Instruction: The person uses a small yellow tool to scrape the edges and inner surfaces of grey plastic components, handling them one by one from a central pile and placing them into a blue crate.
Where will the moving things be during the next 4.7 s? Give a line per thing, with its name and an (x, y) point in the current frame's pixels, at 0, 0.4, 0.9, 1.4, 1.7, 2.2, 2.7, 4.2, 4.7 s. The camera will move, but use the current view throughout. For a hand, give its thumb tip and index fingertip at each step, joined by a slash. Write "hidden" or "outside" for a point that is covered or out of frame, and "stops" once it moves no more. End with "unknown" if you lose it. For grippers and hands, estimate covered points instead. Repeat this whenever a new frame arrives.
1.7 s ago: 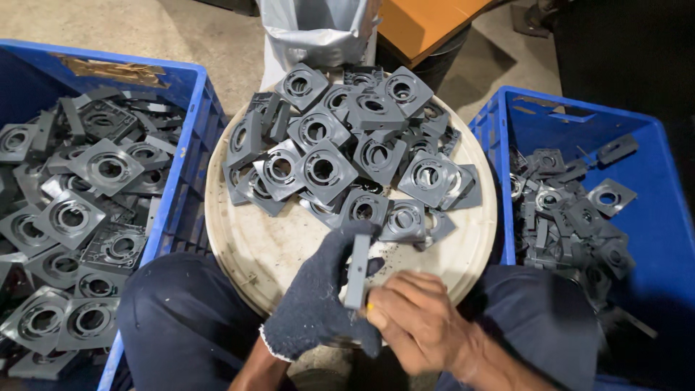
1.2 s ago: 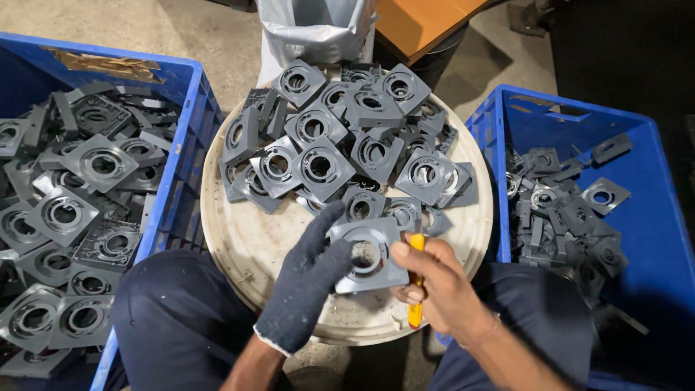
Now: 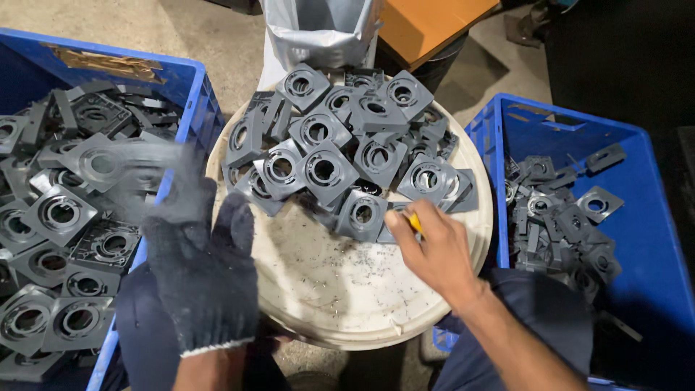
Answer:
yellow utility knife: (415, 222) (372, 212) (389, 246) (378, 262) (376, 280) (413, 250) (389, 255) (381, 244) (361, 296)
grey square plastic component: (147, 179) (141, 166) stops
grey square plastic component: (363, 214) (352, 223) (343, 259) (366, 272) (357, 265) (385, 308) (348, 255) (347, 271) (334, 258)
left hand: (188, 203)/(200, 183) (364, 271)/(325, 207) (382, 299)/(344, 212) (380, 308)/(358, 233) (372, 296)/(349, 224) (372, 280)/(383, 260) (330, 241)/(328, 221) (324, 237)/(342, 231) (310, 228)/(329, 221)
right hand: (392, 223)/(407, 226) (364, 223)/(370, 204) (387, 252)/(384, 228) (351, 308)/(389, 266) (350, 290)/(386, 282) (386, 262)/(391, 264) (370, 282)/(394, 249) (390, 245)/(383, 240) (372, 300)/(360, 290)

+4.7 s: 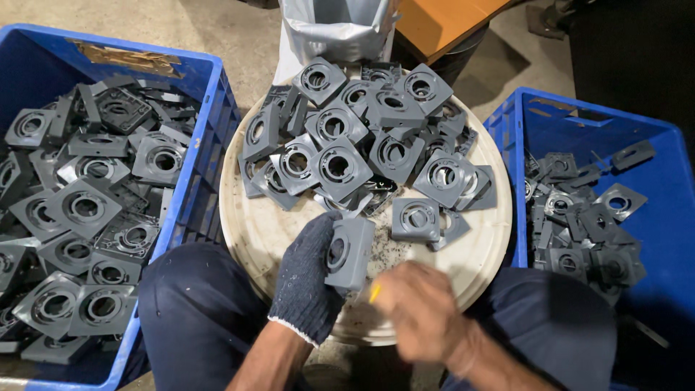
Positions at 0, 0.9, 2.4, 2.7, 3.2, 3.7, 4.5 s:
yellow utility knife: (375, 292) (368, 277) (416, 247) (402, 256) (401, 253) (423, 265) (400, 245)
grey square plastic component: (349, 253) (351, 263) (148, 203) stops
grey square plastic component: (415, 218) (415, 218) (375, 252) (387, 265) (385, 260) (390, 254) (381, 267)
left hand: (324, 223)/(343, 216) (339, 236)/(356, 232) (398, 291)/(369, 208) (399, 301)/(381, 225) (398, 298)/(379, 222) (400, 297)/(363, 207) (405, 328)/(385, 226)
right hand: (386, 297)/(374, 286) (374, 277)/(371, 275) (410, 256)/(407, 241) (373, 301)/(407, 251) (376, 291)/(410, 260) (391, 270)/(409, 272) (404, 250)/(401, 246)

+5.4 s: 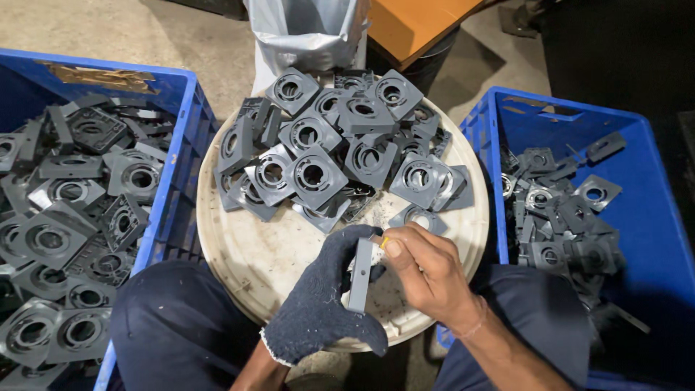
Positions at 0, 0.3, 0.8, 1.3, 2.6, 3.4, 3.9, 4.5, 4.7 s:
yellow utility knife: (384, 242) (362, 306) (408, 280) (385, 254) (419, 281) (380, 245) (373, 263) (387, 239) (380, 241)
grey square plastic component: (359, 275) (349, 267) (358, 257) (345, 260) (29, 263) stops
grey square plastic component: (419, 222) (419, 222) (419, 222) (419, 222) (387, 324) (361, 271) (354, 271) stops
left hand: (389, 350)/(372, 232) (379, 339)/(360, 230) (354, 257)/(342, 208) (324, 238)/(332, 215) (373, 334)/(387, 276) (389, 333)/(367, 229) (385, 330)/(357, 227) (386, 341)/(367, 231) (387, 345)/(369, 230)
right hand: (391, 245)/(385, 245) (367, 305)/(364, 297) (386, 257)/(384, 269) (368, 285)/(387, 247) (413, 326)/(385, 305) (385, 251)/(385, 249) (379, 269)/(380, 262) (395, 240)/(388, 240) (385, 245)/(381, 245)

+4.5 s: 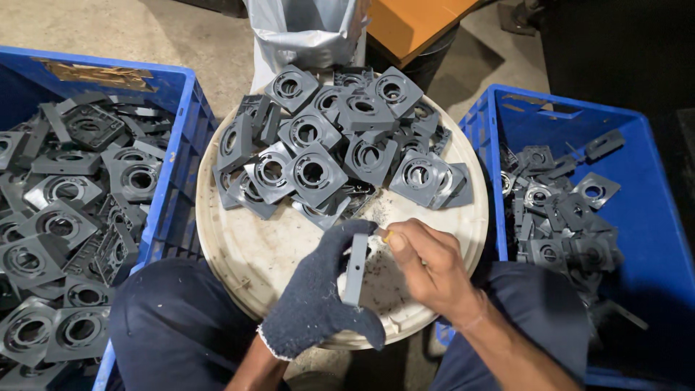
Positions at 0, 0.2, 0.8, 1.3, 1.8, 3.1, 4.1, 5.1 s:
yellow utility knife: (387, 237) (380, 239) (377, 294) (406, 248) (379, 263) (402, 226) (413, 227) (387, 232)
grey square plastic component: (355, 270) (357, 272) (351, 271) (349, 250) (362, 271) (354, 257) (61, 151) hidden
grey square plastic component: (315, 175) (315, 175) (315, 175) (315, 175) (315, 175) (315, 175) (315, 175) (308, 258)
left hand: (386, 338)/(367, 229) (387, 342)/(369, 227) (338, 251)/(352, 225) (383, 290)/(347, 214) (379, 312)/(361, 232) (340, 242)/(342, 223) (218, 207)/(220, 175) (258, 230)/(324, 222)
right hand: (395, 238)/(388, 238) (385, 243)/(381, 243) (345, 324)/(359, 279) (389, 252)/(385, 239) (355, 314)/(391, 267) (395, 233)/(395, 217) (397, 225)/(412, 237) (397, 241)/(386, 229)

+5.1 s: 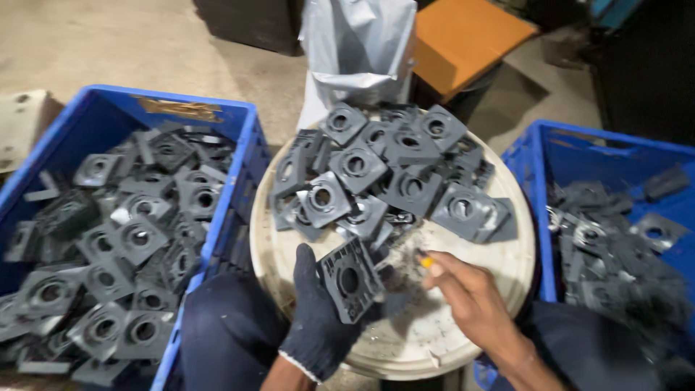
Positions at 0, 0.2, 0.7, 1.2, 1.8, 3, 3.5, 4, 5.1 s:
yellow utility knife: (427, 262) (415, 272) (415, 274) (409, 281) (422, 276) (408, 317) (431, 270) (420, 284) (437, 264)
grey square plastic component: (350, 281) (358, 272) (394, 298) (394, 288) (386, 294) (393, 298) (388, 277) (404, 295) (403, 286)
left hand: (304, 251)/(365, 247) (380, 278)/(372, 243) (420, 365)/(400, 253) (416, 356)/(391, 246) (412, 366)/(392, 253) (366, 256)/(386, 254) (416, 316)/(383, 240) (418, 336)/(397, 251) (383, 270)/(386, 251)
right hand: (437, 272)/(425, 259) (422, 280)/(413, 266) (421, 279)/(422, 276) (429, 289)/(418, 289) (431, 281)/(427, 278) (388, 354)/(402, 300) (431, 277)/(420, 269) (396, 333)/(429, 286) (421, 273)/(433, 250)

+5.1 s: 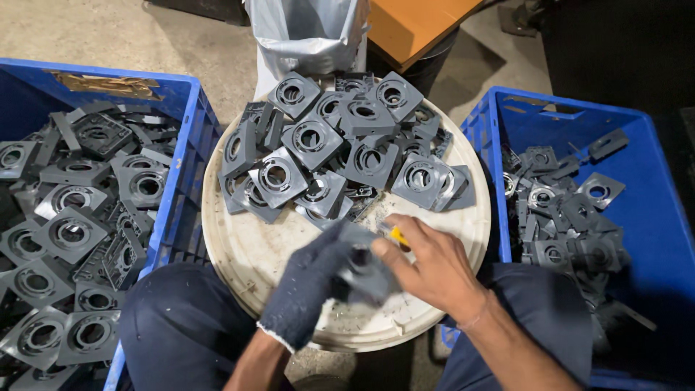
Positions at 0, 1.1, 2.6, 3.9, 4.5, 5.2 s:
yellow utility knife: (399, 236) (400, 249) (378, 259) (375, 264) (403, 256) (380, 244)
grey square plastic component: (364, 261) (157, 179) (42, 172) stops
grey square plastic component: (277, 176) (277, 176) (341, 264) (361, 270) (366, 253) (357, 270)
left hand: (345, 247)/(349, 227) (177, 202)/(201, 176) (365, 300)/(341, 230) (375, 309)/(347, 238) (380, 292)/(332, 214) (385, 324)/(363, 224)
right hand: (383, 246)/(394, 223) (383, 252)/(404, 259) (375, 270)/(371, 249) (344, 302)/(382, 270) (372, 265)/(384, 265) (387, 248)/(383, 244)

